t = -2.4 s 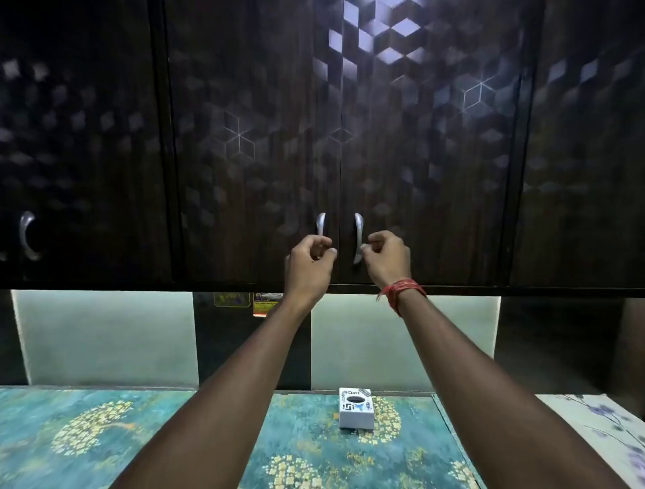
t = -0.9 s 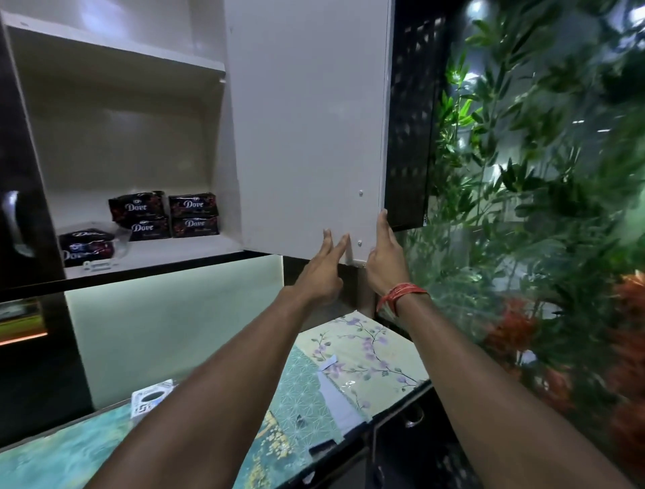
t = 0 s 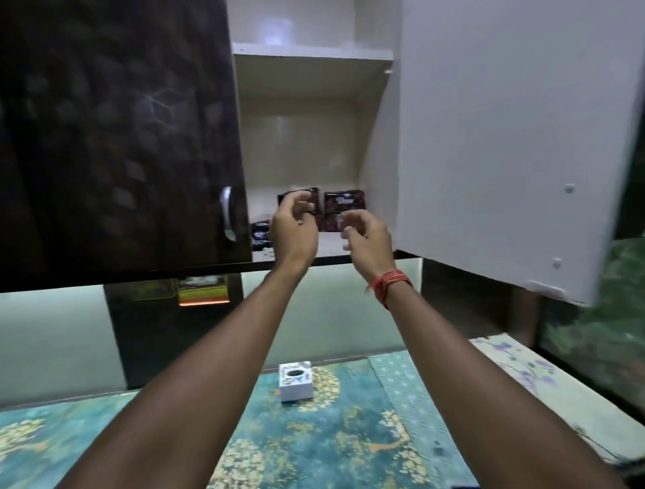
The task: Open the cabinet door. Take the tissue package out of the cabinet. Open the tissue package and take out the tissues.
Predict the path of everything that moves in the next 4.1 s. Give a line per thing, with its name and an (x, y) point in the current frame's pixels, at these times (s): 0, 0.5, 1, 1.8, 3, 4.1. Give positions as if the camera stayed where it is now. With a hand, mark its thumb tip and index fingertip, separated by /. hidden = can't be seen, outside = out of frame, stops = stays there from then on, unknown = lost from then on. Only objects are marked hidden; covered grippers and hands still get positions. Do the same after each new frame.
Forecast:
dark cabinet door with white inner face: (139, 136) (136, 135) (76, 154) outside (18, 197) hidden
black and clear Dove plastic wrapper: (261, 234) (261, 234) (261, 234) (261, 234) (261, 225) (252, 414)
left hand: (305, 221)/(313, 200) (227, 204)/(224, 194) (51, 245)/(47, 218) outside (232, 229)/(226, 218) (233, 407)/(243, 401)
right hand: (350, 231)/(341, 219) (249, 215)/(238, 214) (128, 252)/(105, 253) outside (269, 222)/(278, 217) (272, 362)/(277, 352)

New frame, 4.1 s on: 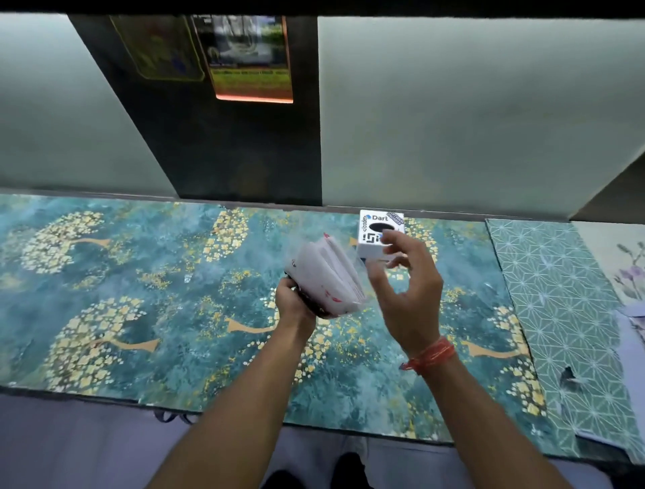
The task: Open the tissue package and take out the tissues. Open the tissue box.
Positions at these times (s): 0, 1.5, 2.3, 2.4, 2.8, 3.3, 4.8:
black and clear Dove plastic wrapper: (321, 280) (323, 277) (298, 278) (295, 283) (281, 282) stops
stack of white tissues: (330, 272) (338, 271) (369, 240) (349, 248) (313, 288) (318, 290) (318, 290)
white tissue box with stickers: (381, 234) (381, 234) (381, 234) (381, 234) (381, 234) (381, 235) (375, 276)
left hand: (296, 278)/(310, 268) (309, 256)/(324, 265) (262, 268)/(265, 277) (267, 271)/(266, 280) (273, 272)/(268, 274) (327, 232)/(322, 223) (234, 259)/(260, 259)
right hand: (370, 259)/(379, 238) (333, 263)/(339, 256) (376, 237)/(378, 228) (355, 246)/(358, 238) (312, 284)/(327, 279) (382, 245)/(378, 226) (400, 266)/(385, 269)

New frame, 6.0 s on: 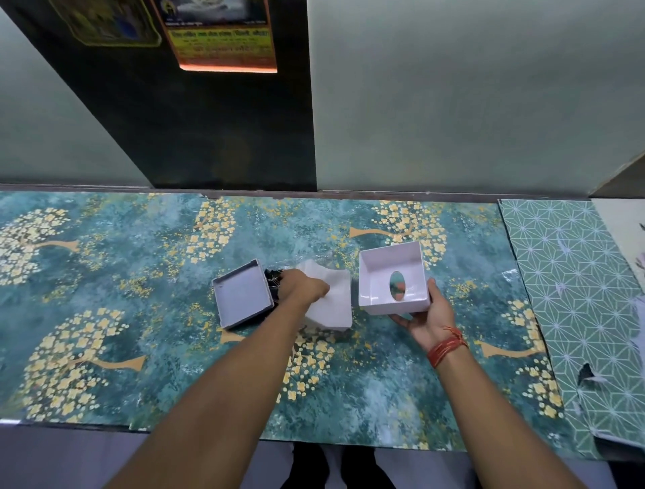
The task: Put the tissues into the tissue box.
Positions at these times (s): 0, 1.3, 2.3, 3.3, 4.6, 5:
stack of white tissues: (326, 296) (358, 296) (369, 299) (360, 305) (353, 306) (365, 307)
white tissue box with stickers: (393, 278) (365, 316) (372, 313) (361, 305) stops
left hand: (326, 292)/(298, 285) (363, 292)/(364, 289) (348, 292)/(343, 295) (352, 313)/(353, 283) (347, 319)/(342, 289) (256, 282)/(257, 286)
right hand: (426, 279)/(406, 278) (393, 251)/(372, 269) (386, 291)/(395, 291) (375, 303)/(366, 282) (362, 307)/(363, 295) (282, 284)/(272, 291)

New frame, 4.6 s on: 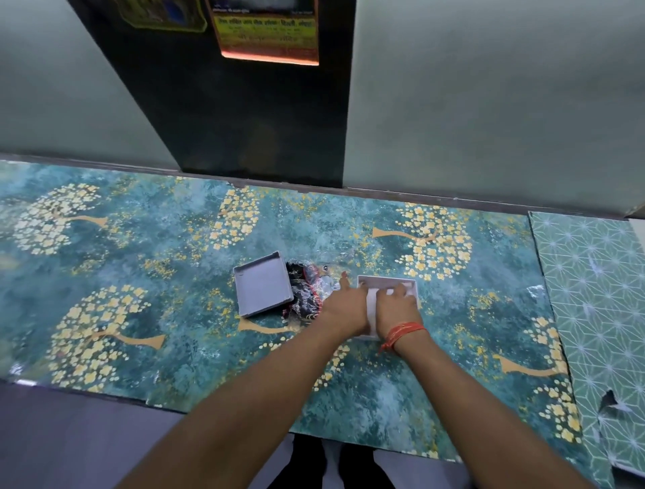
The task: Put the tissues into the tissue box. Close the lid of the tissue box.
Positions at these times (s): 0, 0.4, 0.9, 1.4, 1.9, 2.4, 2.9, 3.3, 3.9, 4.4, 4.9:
stack of white tissues: (374, 309) (387, 310) (387, 310) hidden hidden hidden hidden hidden hidden hidden hidden
white tissue box with stickers: (386, 305) (386, 305) (386, 305) (386, 305) (389, 312) (389, 312) (388, 311) (382, 290) (403, 257) (399, 223) (397, 211)
square gray tissue box lid: (263, 284) (262, 280) (255, 250) (391, 300) (389, 310) (389, 307) (389, 307) hidden hidden hidden hidden
left hand: (367, 320)/(363, 290) (279, 274)/(279, 279) (262, 240)/(260, 255) (371, 291)/(372, 293) (371, 295)/(366, 301) (370, 295)/(365, 297) (368, 303)/(365, 298) (365, 266)/(358, 270) (372, 263)/(365, 259) (384, 229)/(387, 217) (362, 219)/(353, 204)
right hand: (384, 310)/(385, 298) (304, 279)/(295, 285) (288, 262)/(280, 261) (415, 293)/(415, 298) (411, 302)/(413, 317) (413, 300)/(414, 306) (406, 318)/(412, 309) (419, 307)/(418, 292) (408, 273)/(425, 262) (404, 237)/(412, 229) (415, 232)/(440, 228)

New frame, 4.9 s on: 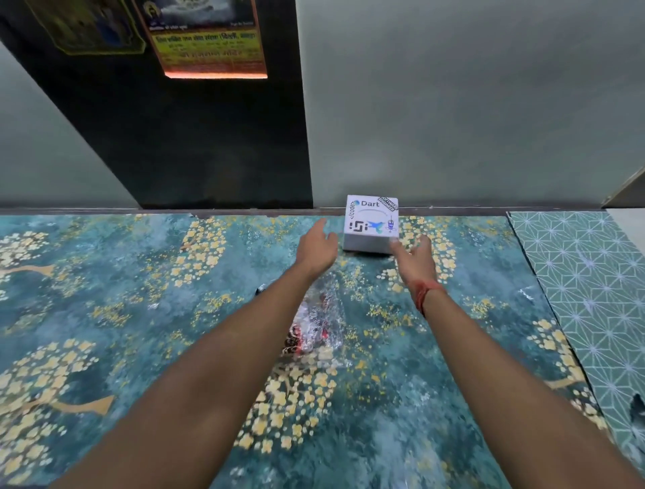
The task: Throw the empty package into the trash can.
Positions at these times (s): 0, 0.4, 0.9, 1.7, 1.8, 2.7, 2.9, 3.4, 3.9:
black and clear Dove plastic wrapper: (310, 323) (320, 349) (341, 308) (386, 312) (391, 315) (488, 397) outside outside outside
left hand: (333, 233)/(323, 220) (283, 321)/(293, 319) (303, 301)/(301, 292) (387, 319)/(386, 314) (391, 322)/(390, 313) (456, 390)/(467, 396) (502, 465)/(516, 459) outside outside
right hand: (391, 240)/(418, 234) (354, 351)/(383, 355) (380, 317)/(384, 303) (428, 277)/(406, 295) (411, 309)/(406, 305) (508, 425)/(517, 404) outside outside outside

